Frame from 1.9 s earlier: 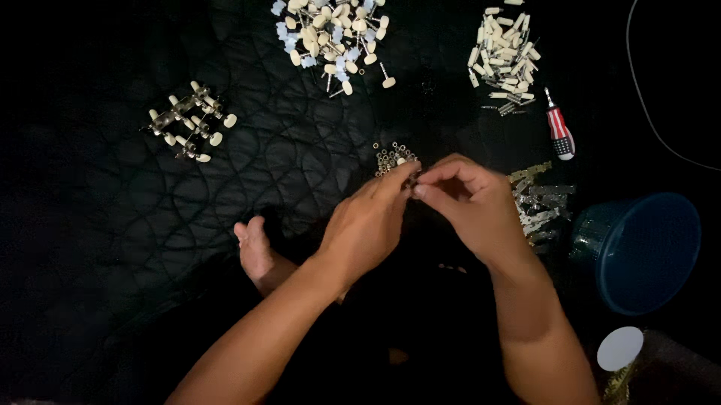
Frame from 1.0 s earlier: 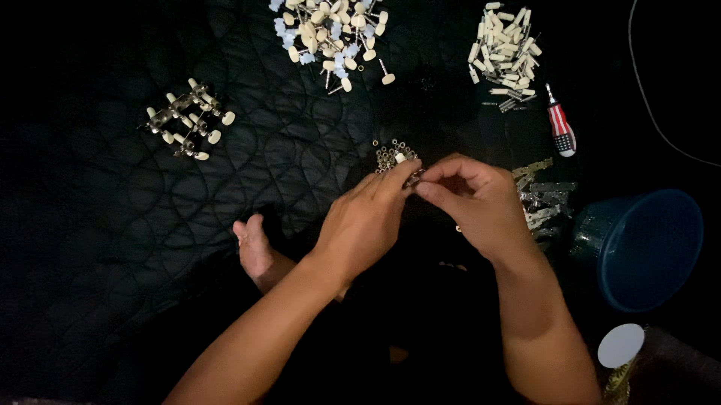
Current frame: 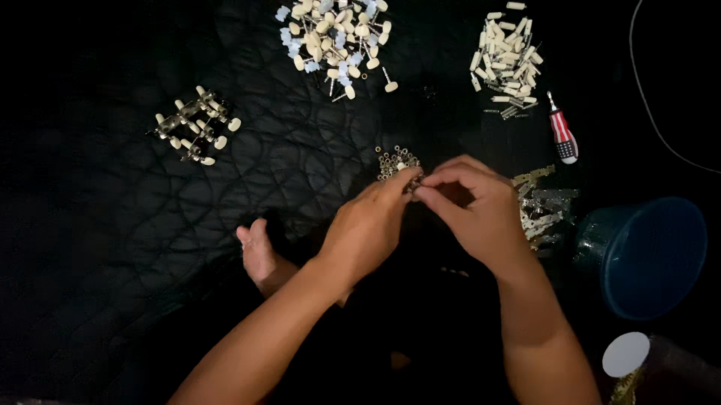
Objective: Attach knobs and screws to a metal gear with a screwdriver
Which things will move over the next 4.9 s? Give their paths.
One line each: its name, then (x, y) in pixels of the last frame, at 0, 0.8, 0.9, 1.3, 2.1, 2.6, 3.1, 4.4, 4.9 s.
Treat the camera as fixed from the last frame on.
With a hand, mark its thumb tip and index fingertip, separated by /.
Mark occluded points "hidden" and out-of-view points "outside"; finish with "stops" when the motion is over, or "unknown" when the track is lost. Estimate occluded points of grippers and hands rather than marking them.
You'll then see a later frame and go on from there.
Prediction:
stars-and-stripes screwdriver: (561, 132) (561, 132) (561, 132) (561, 132) (561, 132) (561, 132) (557, 121) (456, 192) (472, 196)
metal tuner plate with gear and cream knob: (412, 185) (376, 164) (369, 158) (355, 149) (358, 149) (353, 146) (354, 150) (376, 165) (384, 168)
left hand: (406, 199)/(416, 169) (375, 170)/(380, 149) (367, 166)/(372, 145) (352, 156)/(358, 135) (354, 155)/(360, 138) (350, 152)/(354, 135) (351, 153)/(357, 137) (370, 171)/(376, 152) (377, 175)/(381, 155)
right hand: (420, 189)/(424, 185) (487, 145)/(496, 135) (485, 160)/(494, 141) (464, 157)/(486, 131) (555, 153)/(560, 131) (477, 164)/(484, 149) (534, 133)/(559, 116) (453, 214)/(480, 187) (467, 211)/(524, 167)

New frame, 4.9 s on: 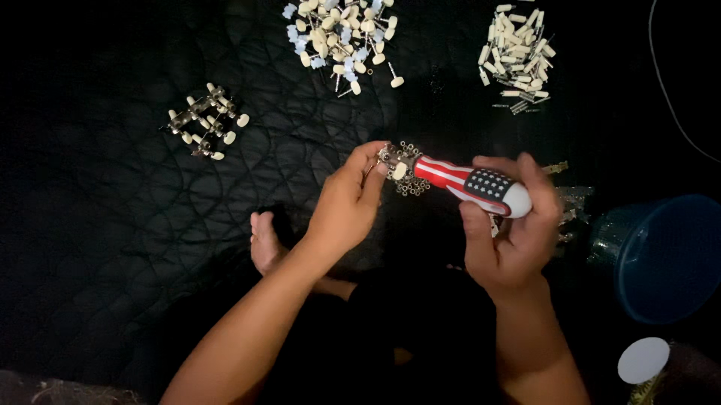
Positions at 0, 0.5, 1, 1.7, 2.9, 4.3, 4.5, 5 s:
stars-and-stripes screwdriver: (467, 183) (460, 185) (458, 184) (455, 190) (386, 196) (380, 199) stops
metal tuner plate with gear and cream knob: (389, 161) (388, 161) (388, 162) (392, 167) (359, 200) stops
left hand: (381, 168)/(386, 148) (383, 168)/(387, 146) (383, 168)/(389, 146) (389, 176)/(392, 152) (358, 200)/(362, 194) (356, 205)/(366, 207) (357, 200)/(360, 194) (353, 202)/(360, 199)
right hand: (468, 202)/(525, 157) (466, 201)/(515, 156) (462, 201)/(512, 154) (442, 214)/(478, 163) (370, 204)/(380, 181) (382, 204)/(369, 173) (364, 194)/(381, 183) (377, 209)/(366, 188)

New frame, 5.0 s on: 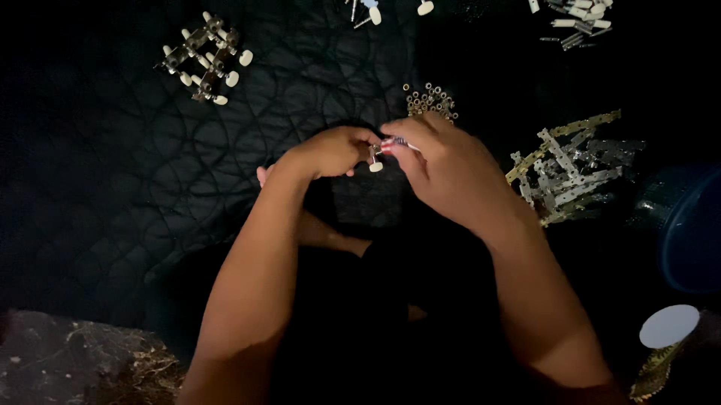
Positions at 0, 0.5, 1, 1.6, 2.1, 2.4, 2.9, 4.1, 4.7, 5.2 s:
stars-and-stripes screwdriver: (397, 144) (401, 138) (398, 146) (394, 149) (393, 147) (392, 154) (394, 160) (387, 162) (369, 170) (368, 177)
left hand: (370, 152)/(378, 149) (368, 153)/(384, 155) (373, 154)/(385, 156) (368, 154)/(383, 160) (366, 152)/(382, 154) (367, 157)/(383, 160) (363, 157)/(383, 160) (361, 162)/(385, 153) (378, 175)/(378, 164) (375, 173)/(376, 162)
right hand: (398, 157)/(385, 134) (389, 139)/(412, 126) (397, 160)/(384, 132) (383, 159)/(394, 138) (387, 159)/(384, 141) (388, 163)/(383, 133) (387, 173)/(377, 148) (400, 184)/(394, 159) (366, 179)/(391, 168) (365, 193)/(387, 175)

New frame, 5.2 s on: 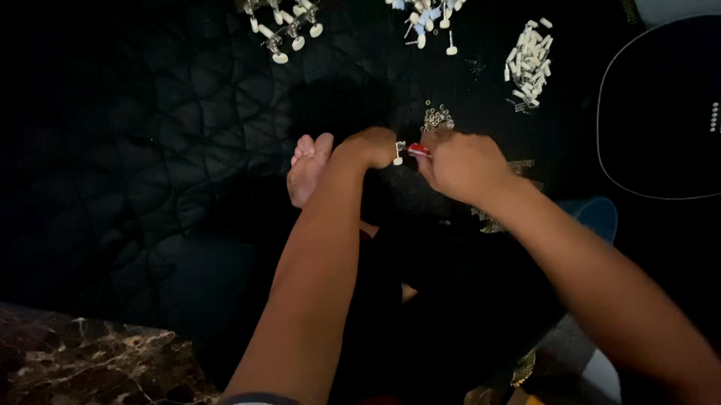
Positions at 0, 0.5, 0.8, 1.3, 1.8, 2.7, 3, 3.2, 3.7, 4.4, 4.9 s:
stars-and-stripes screwdriver: (421, 151) (422, 147) (417, 146) (412, 148) (405, 154) (402, 152) (401, 151) (400, 151) (456, 145) (477, 130) (489, 121)
metal tuner plate with gear and cream knob: (399, 147) (397, 147) (392, 144) (389, 145) (383, 151) (387, 146) (390, 148) (391, 149) (401, 127) (447, 76) (486, 89)
left hand: (398, 158)/(388, 153) (396, 155)/(388, 148) (389, 152)/(384, 154) (389, 151)/(383, 151) (387, 154)/(379, 148) (390, 149)/(386, 138) (393, 151)/(388, 139) (390, 151)/(385, 140) (396, 140)/(392, 133) (439, 92)/(451, 91) (482, 96)/(485, 105)
right hand: (421, 162)/(434, 153) (428, 154)/(430, 148) (440, 152)/(442, 151) (434, 161)/(439, 147) (421, 146)/(431, 158) (405, 146)/(422, 156) (412, 142)/(423, 155) (411, 141)/(422, 155) (471, 163)/(466, 161) (504, 107)/(515, 89) (490, 110)/(505, 92)

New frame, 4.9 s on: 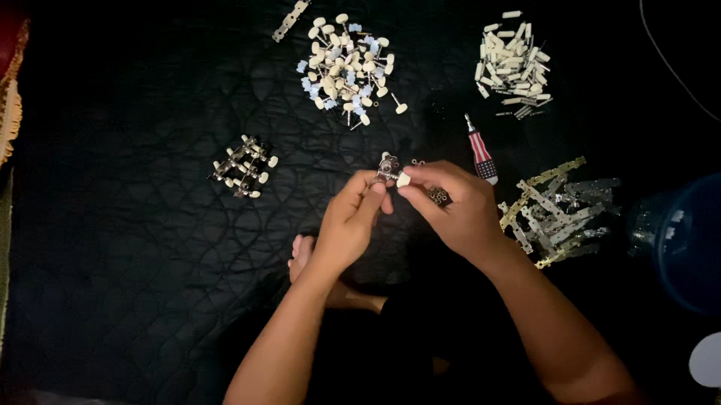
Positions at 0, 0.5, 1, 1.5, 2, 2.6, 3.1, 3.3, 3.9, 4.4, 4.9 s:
metal tuner plate with gear and cream knob: (384, 175) (386, 178) (292, 161) (271, 152) (266, 146) (271, 142) (257, 188) (252, 205) (278, 235) (304, 290) (315, 230)
left hand: (379, 185)/(394, 187) (379, 186)/(394, 190) (302, 166)/(300, 146) (286, 167)/(284, 151) (281, 162)/(280, 145) (283, 162)/(283, 143) (275, 213)/(273, 186) (266, 228)/(266, 203) (286, 252)/(285, 235) (318, 312)/(314, 291) (322, 250)/(326, 240)
right hand: (402, 189)/(403, 170) (407, 188)/(406, 172) (411, 179)/(411, 157) (375, 110)/(373, 79) (363, 117)/(363, 89) (423, 282)/(418, 251) (428, 277)/(431, 248) (427, 282)/(429, 256) (428, 304)/(448, 286) (409, 274)/(439, 263) (427, 275)/(446, 274)

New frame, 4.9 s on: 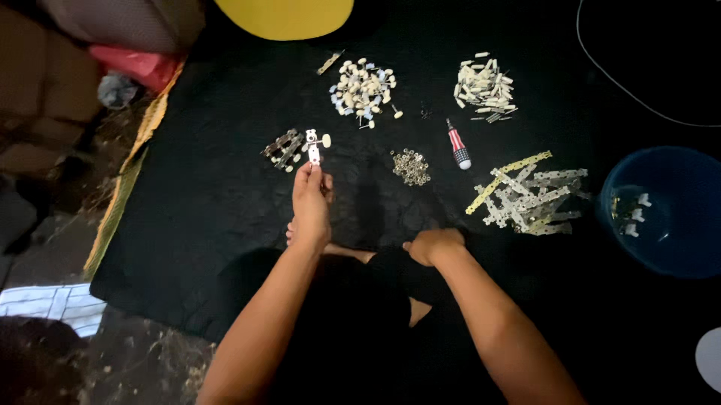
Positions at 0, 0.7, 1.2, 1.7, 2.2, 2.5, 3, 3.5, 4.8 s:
metal tuner plate with gear and cream knob: (313, 153) (312, 128) (319, 122) (364, 149) (380, 157) (379, 158) (379, 163) (381, 175) (374, 155)
cream tuning knob with metal shaft: (397, 111) (397, 111) (389, 120) (386, 170) (387, 168) (384, 167) (381, 172) (376, 185) (374, 161)
left hand: (316, 168)/(320, 164) (315, 144)/(320, 138) (318, 139)/(326, 138) (355, 157)/(365, 154) (365, 161)/(375, 161) (367, 163)/(377, 160) (366, 165)/(377, 164) (368, 177)/(374, 179) (363, 162)/(375, 167)
right hand: (408, 236)/(430, 246) (384, 140)/(384, 127) (395, 125)/(393, 123) (390, 177)/(391, 166) (390, 171)/(393, 164) (387, 169)/(391, 164) (383, 172)/(390, 171) (378, 183)/(381, 183) (375, 172)/(375, 159)

